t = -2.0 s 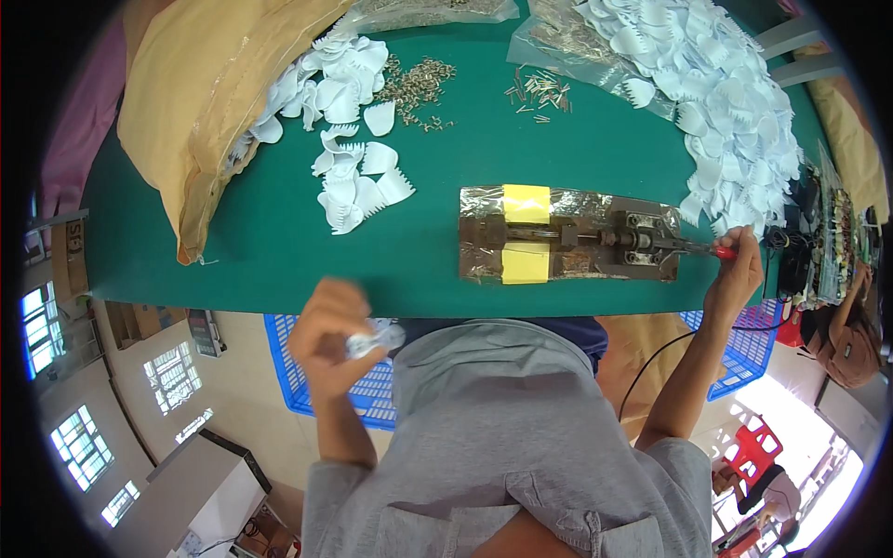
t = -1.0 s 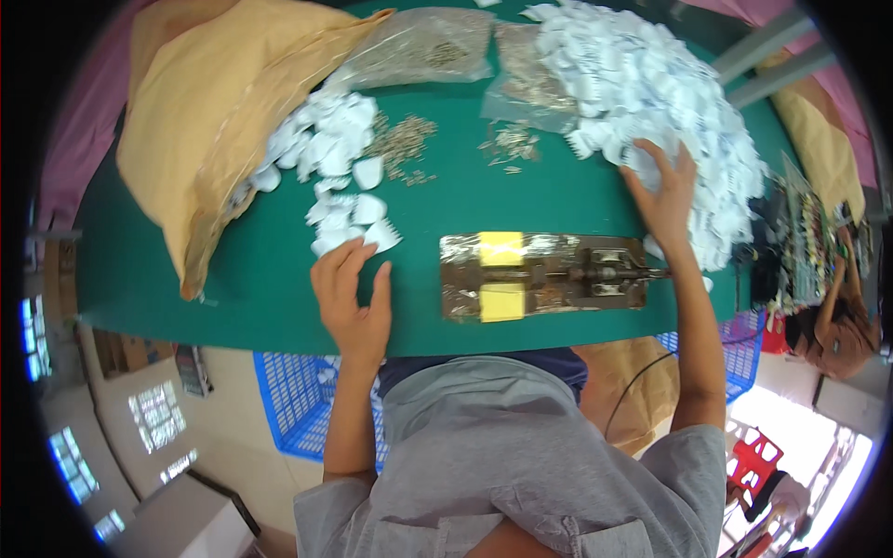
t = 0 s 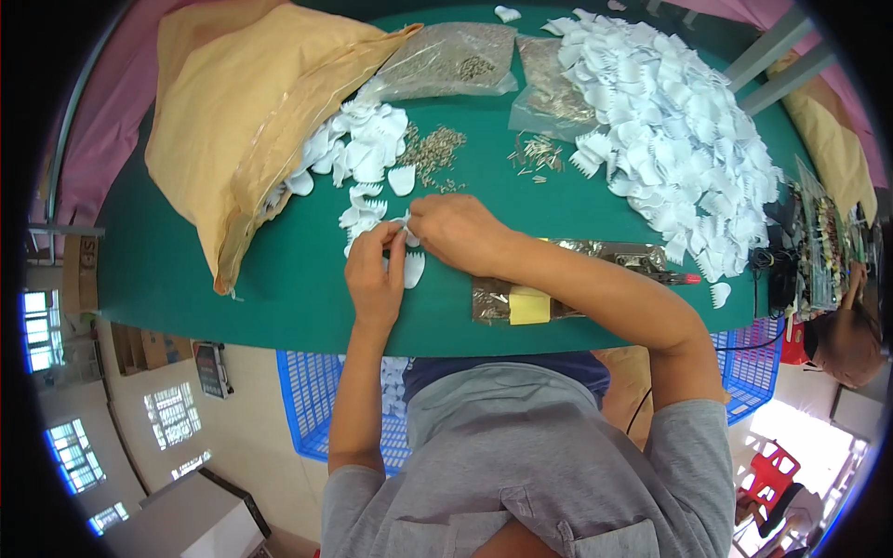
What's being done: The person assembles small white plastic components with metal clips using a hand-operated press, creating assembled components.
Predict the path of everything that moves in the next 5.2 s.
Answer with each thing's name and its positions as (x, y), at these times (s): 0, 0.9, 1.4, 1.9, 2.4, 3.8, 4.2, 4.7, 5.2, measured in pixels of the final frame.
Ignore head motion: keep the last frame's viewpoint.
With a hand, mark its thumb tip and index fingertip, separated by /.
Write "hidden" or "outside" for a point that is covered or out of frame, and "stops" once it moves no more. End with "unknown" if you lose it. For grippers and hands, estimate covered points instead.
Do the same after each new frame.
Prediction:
white toothed plastic clip half: (400, 225) (477, 280) (526, 294) (530, 299) (530, 286) stops
white toothed plastic clip half: hidden hidden hidden (619, 143) (590, 152) (512, 256) (523, 272) (525, 270) (532, 273)
white toothed plastic clip half: hidden hidden (584, 144) (554, 170) stops
white toothed plastic clip half: hidden hidden (599, 175) (573, 189) stops
left hand: (402, 238)/(396, 229) (459, 285)/(470, 261) (508, 311)/(525, 285) (513, 313)/(530, 294) (513, 292)/(520, 276) (512, 295)/(490, 232) (515, 297)/(516, 236) (524, 294)/(524, 257) (529, 293)/(522, 270)
right hand: (427, 239)/(424, 228) (541, 207)/(522, 179) (591, 165)/(598, 144) (594, 145)/(594, 139) (585, 162)/(585, 145) (533, 274)/(521, 253) (538, 278)/(529, 260) (540, 290)/(545, 280) (532, 174)/(534, 165)

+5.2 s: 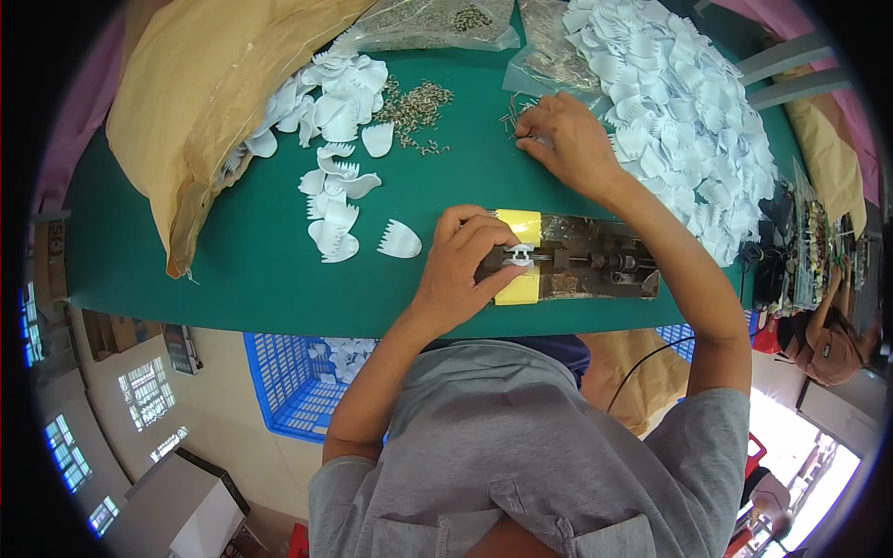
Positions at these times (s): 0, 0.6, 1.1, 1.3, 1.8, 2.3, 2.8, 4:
right hand: (525, 140)/(527, 131) (546, 256)/(540, 239) (474, 152)/(470, 141) (464, 146)/(466, 136) (445, 160)/(446, 149) (539, 187)/(542, 181) (529, 252)/(529, 247) (667, 234)/(664, 224)

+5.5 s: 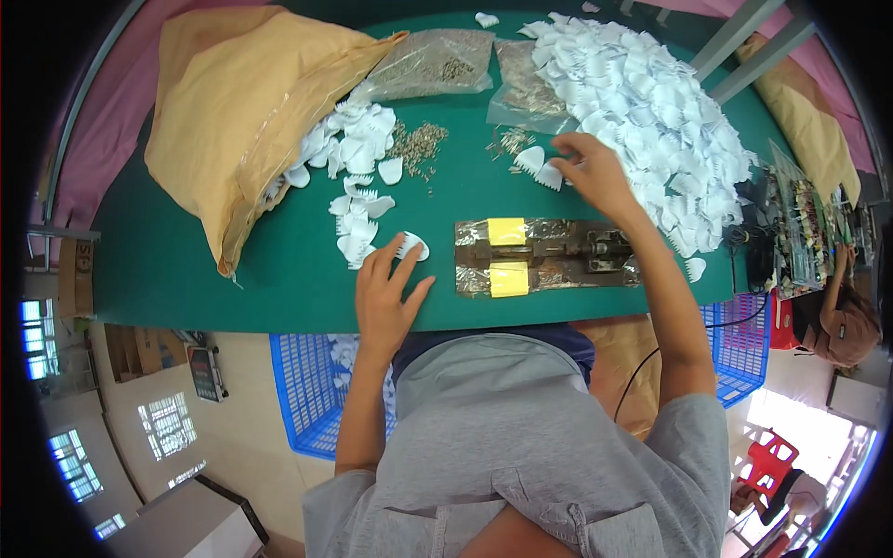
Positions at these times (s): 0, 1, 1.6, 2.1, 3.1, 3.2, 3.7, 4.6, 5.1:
white toothed plastic clip half: (413, 247) (514, 266) (509, 260) (509, 265) (509, 266) (508, 266) (505, 258) (510, 260) (512, 260)
white toothed plastic clip half: (529, 159) (537, 170) (518, 187) (507, 222) (501, 249) (503, 250) (505, 249) (512, 251) (512, 252)
left hand: (422, 279)/(418, 253) (504, 273)/(510, 260) (501, 270)/(485, 209) (502, 276)/(503, 239) (507, 277)/(492, 232) (505, 276)/(495, 234) (506, 273)/(501, 245) stops
right hand: (553, 160)/(554, 146) (546, 178)/(543, 167) (528, 200)/(528, 185) (521, 226)/(516, 196) (507, 251)/(506, 234) (513, 257)/(510, 237) (517, 268)/(524, 257) (537, 252)/(536, 243) (533, 259)/(533, 250)

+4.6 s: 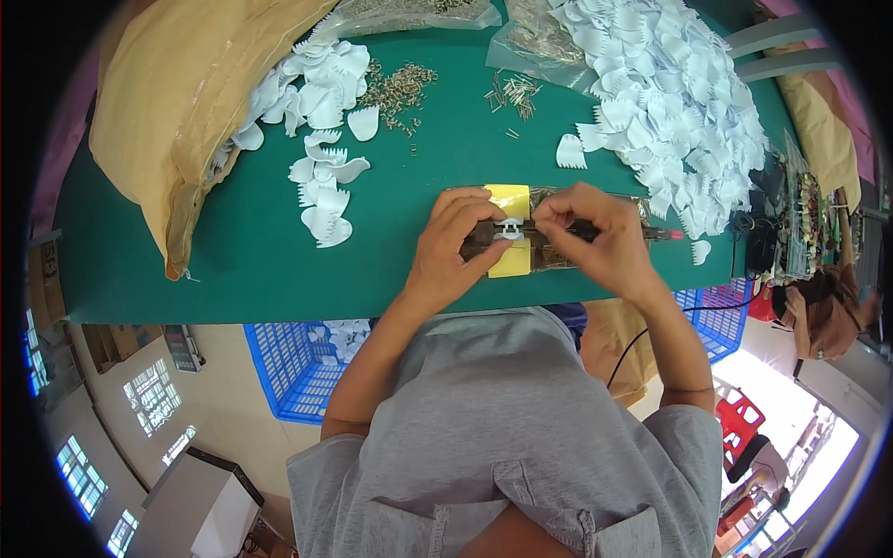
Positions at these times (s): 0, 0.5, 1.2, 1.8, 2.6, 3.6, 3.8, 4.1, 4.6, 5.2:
left hand: (503, 247)/(498, 218) (503, 245)/(500, 215) (510, 245)/(506, 218) (512, 245)/(506, 219) (506, 245)/(501, 218) (513, 245)/(504, 221) (512, 244)/(508, 221) (504, 242)/(500, 223) (505, 240)/(502, 222) (340, 252)/(326, 218)
right hand: (542, 229)/(542, 217) (537, 236)/(539, 227) (440, 153)/(435, 143) (427, 154)/(427, 145) (527, 230)/(522, 223) (523, 227)/(526, 218) (629, 191)/(629, 184) (684, 215)/(680, 228) (708, 197)/(674, 219) (707, 187)/(697, 182)

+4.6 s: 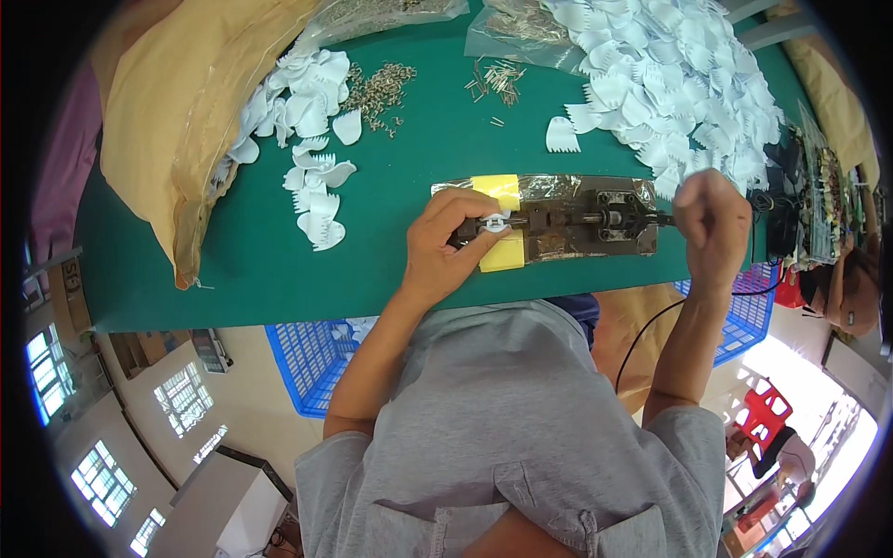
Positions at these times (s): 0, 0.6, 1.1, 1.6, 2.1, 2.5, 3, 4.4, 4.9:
white toothed plastic clip half: (562, 135) (562, 135) (566, 140) (500, 205) (492, 216) (493, 216) (497, 215) (489, 217) (497, 216)
white toothed plastic clip half: hidden hidden (412, 198) (505, 238) (497, 229) (498, 230) (502, 229) (489, 230) (500, 229)
left hand: (499, 233)/(493, 215) (335, 255)/(317, 224) (398, 208)/(404, 190) (489, 263)/(502, 242) (485, 239)/(487, 177) (489, 241)/(484, 189) (492, 241)/(489, 190) (486, 242)/(484, 206) (490, 242)/(490, 211)
right hand: (713, 174)/(677, 201) (716, 164)/(705, 160) (579, 139)/(556, 113) (516, 208)/(498, 194) (519, 228)/(514, 206) (534, 160)/(536, 150) (513, 129)/(522, 125) (541, 219)/(541, 206) (527, 228)/(523, 215)

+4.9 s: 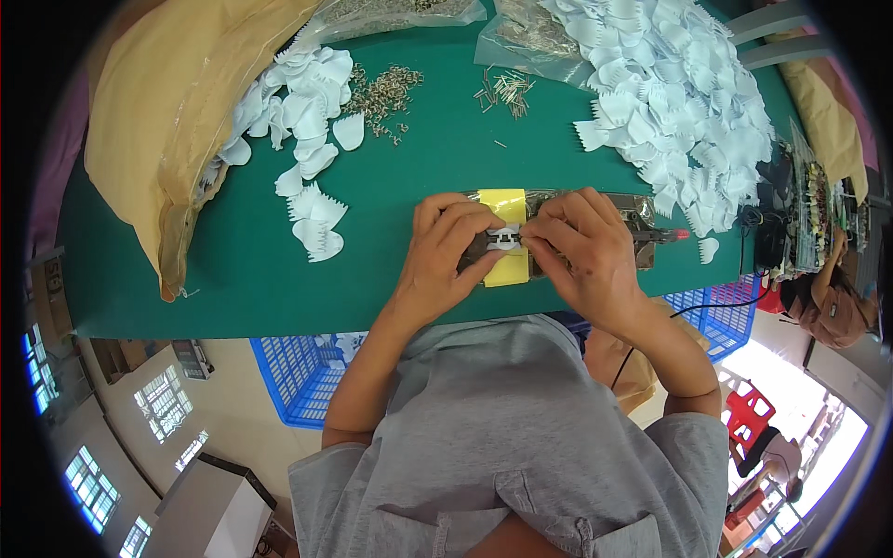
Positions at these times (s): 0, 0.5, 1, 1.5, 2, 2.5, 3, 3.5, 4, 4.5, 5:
red-handled press lever: (679, 234) (679, 234) (679, 234) (679, 234) (679, 234) (679, 234) (679, 234) (698, 237) (705, 242) (702, 241) (693, 245)
left hand: (494, 256)/(496, 226) (505, 258)/(504, 228) (510, 259)/(510, 229) (508, 256)/(502, 226) (508, 257)/(501, 227) (506, 256)/(499, 228) (505, 251)/(497, 229) (502, 249)/(500, 231) (502, 245)/(497, 229) stops
right hand: (535, 244)/(533, 232) (467, 141)/(464, 133) (427, 120)/(424, 112) (521, 234)/(519, 226) (520, 238)/(520, 228) (512, 236)/(523, 225) (513, 233)/(517, 219) (703, 209)/(694, 217) (735, 204)/(717, 206) (721, 184)/(702, 198) (716, 187)/(690, 206)

